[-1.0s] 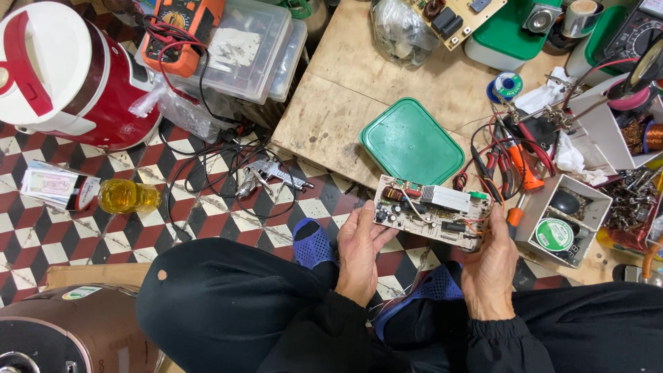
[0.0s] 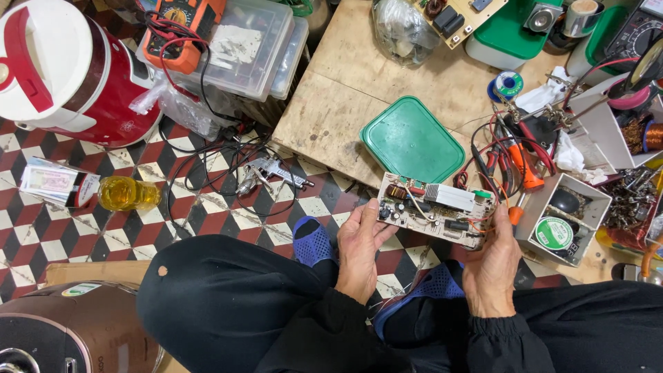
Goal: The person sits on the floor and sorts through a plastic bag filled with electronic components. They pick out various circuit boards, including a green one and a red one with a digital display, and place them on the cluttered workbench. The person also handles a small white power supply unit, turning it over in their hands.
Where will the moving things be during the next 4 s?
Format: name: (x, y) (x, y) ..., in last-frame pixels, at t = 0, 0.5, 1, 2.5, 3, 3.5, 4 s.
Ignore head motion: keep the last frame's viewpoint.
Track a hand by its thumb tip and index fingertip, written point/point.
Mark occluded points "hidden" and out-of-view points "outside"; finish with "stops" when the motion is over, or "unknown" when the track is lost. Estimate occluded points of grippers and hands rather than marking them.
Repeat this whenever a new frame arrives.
white power supply circuit board: (435, 211) (435, 211) (440, 215) (435, 210) (425, 238) (337, 149) (259, 12)
left hand: (372, 202)/(382, 203) (374, 201)/(383, 206) (388, 211)/(387, 209) (371, 205)/(378, 209) (416, 234)/(417, 209) (310, 139)/(321, 125) outside
right hand: (502, 207)/(488, 197) (498, 202)/(492, 200) (514, 200)/(501, 198) (498, 203)/(487, 204) (460, 178)/(443, 185) (616, 178)/(589, 155) (590, 112)/(599, 98)

